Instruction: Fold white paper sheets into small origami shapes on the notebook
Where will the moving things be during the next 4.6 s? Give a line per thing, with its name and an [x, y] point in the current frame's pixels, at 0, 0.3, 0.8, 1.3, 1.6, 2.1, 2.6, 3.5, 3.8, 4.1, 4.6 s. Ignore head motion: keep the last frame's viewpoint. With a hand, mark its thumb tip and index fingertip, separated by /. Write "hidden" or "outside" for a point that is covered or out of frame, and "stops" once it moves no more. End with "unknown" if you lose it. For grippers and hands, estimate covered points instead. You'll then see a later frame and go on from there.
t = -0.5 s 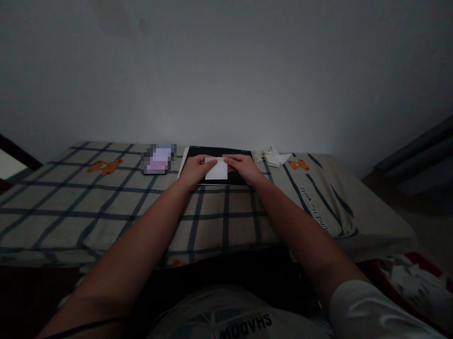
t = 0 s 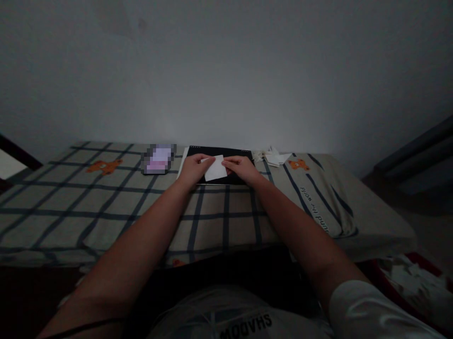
white folded paper sheet: [216, 168] [216, 167] [220, 164] [220, 162] [219, 160] [220, 156] [219, 154] [219, 165] [218, 168] [218, 172] [219, 175]
right hand: [223, 164]/[221, 166] [224, 164]/[223, 167] [228, 160]/[226, 161] [229, 158]/[227, 159] [226, 161]/[225, 160] [227, 159]/[226, 158] [227, 159]/[227, 160] [226, 162]/[227, 164] [225, 163]/[225, 162] [224, 164]/[223, 164] [224, 165]/[223, 166]

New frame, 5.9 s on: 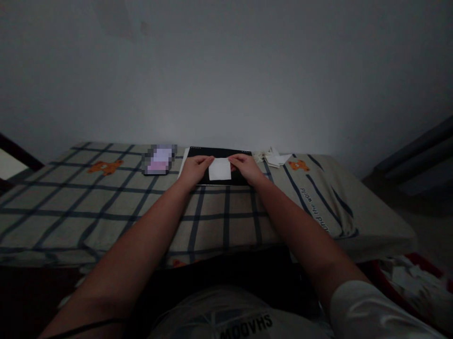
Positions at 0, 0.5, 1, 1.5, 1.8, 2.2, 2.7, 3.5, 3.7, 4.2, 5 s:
right hand: [229, 159]/[227, 161] [228, 159]/[227, 160] [226, 163]/[225, 163] [225, 163]/[224, 164] [225, 165]/[223, 165] [224, 166]/[225, 169] [223, 167]/[223, 169] [222, 169]/[221, 170] [222, 170]/[221, 172] [224, 168]/[224, 169] [226, 164]/[228, 167]

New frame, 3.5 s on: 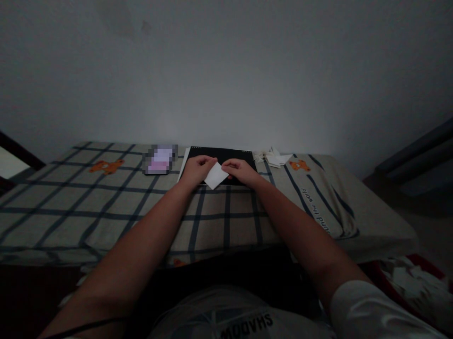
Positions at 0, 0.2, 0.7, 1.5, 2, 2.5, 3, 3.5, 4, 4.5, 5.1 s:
white folded paper sheet: [216, 175] [215, 175] [216, 171] [222, 171] [225, 168] [224, 168] [222, 173] [221, 177] [219, 174] [219, 169] [221, 168]
right hand: [223, 169]/[222, 170] [222, 169]/[221, 172] [225, 167]/[225, 169] [227, 164]/[229, 166] [230, 159]/[230, 159] [230, 159]/[230, 160] [227, 163]/[227, 163] [224, 167]/[223, 167] [227, 163]/[226, 166] [229, 160]/[227, 161] [230, 159]/[230, 159]

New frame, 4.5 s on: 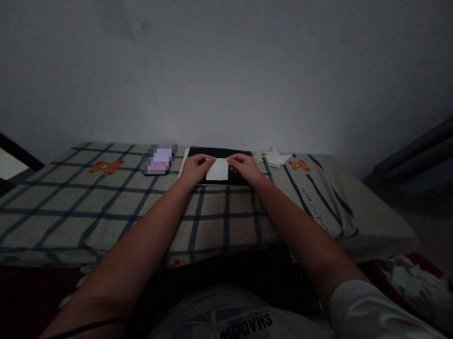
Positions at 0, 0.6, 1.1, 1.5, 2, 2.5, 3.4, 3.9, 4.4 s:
white folded paper sheet: [218, 169] [220, 168] [220, 167] [219, 166] [222, 174] [217, 167] [222, 159] [222, 152] [223, 151]
left hand: [214, 160]/[215, 161] [212, 157]/[213, 159] [216, 161]/[214, 165] [213, 161]/[212, 163] [219, 166]/[219, 168] [213, 158]/[212, 161] [215, 159]/[216, 158] [215, 162]/[215, 153] [216, 163]/[213, 150]
right hand: [228, 160]/[226, 161] [229, 159]/[229, 159] [229, 158]/[229, 159] [228, 161]/[227, 161] [226, 164]/[225, 166] [226, 163]/[226, 166] [233, 152]/[230, 160] stops

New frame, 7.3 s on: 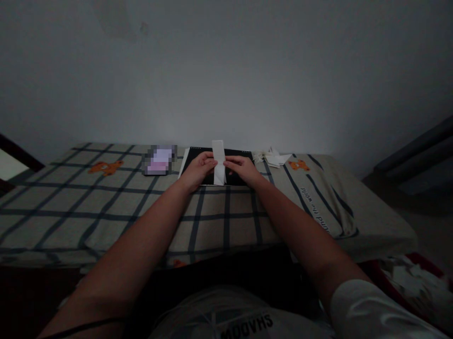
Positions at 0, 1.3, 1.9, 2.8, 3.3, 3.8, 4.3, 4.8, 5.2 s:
white folded paper sheet: [219, 163] [222, 156] [223, 160] [222, 175] [221, 179] [222, 185] [223, 176] [226, 172] [221, 167]
right hand: [225, 164]/[220, 159] [237, 154]/[235, 156] [241, 156]/[239, 153] [233, 162]/[232, 153] [230, 166]/[226, 159] [226, 173]/[225, 173] [232, 163]/[231, 164] [236, 158]/[234, 159] [233, 159]/[231, 159]

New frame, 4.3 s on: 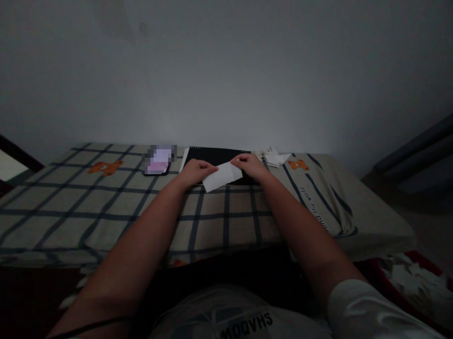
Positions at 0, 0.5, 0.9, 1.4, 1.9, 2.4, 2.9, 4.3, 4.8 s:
white folded paper sheet: [222, 176] [225, 172] [221, 167] [220, 172] [222, 167] [223, 159] [223, 159] [214, 155] [218, 157]
left hand: [217, 170]/[217, 173] [213, 169]/[216, 169] [214, 164]/[214, 166] [217, 163]/[218, 168] [215, 160]/[215, 166] [210, 157]/[207, 149] [223, 165]/[222, 149] [202, 155]/[201, 145] [202, 154]/[206, 148]
right hand: [232, 163]/[231, 164] [236, 158]/[234, 159] [232, 159]/[231, 159] [229, 162]/[229, 162] [229, 162]/[228, 163] [230, 159]/[230, 162] [225, 159]/[226, 163] [230, 162]/[225, 156] [236, 155]/[231, 151]

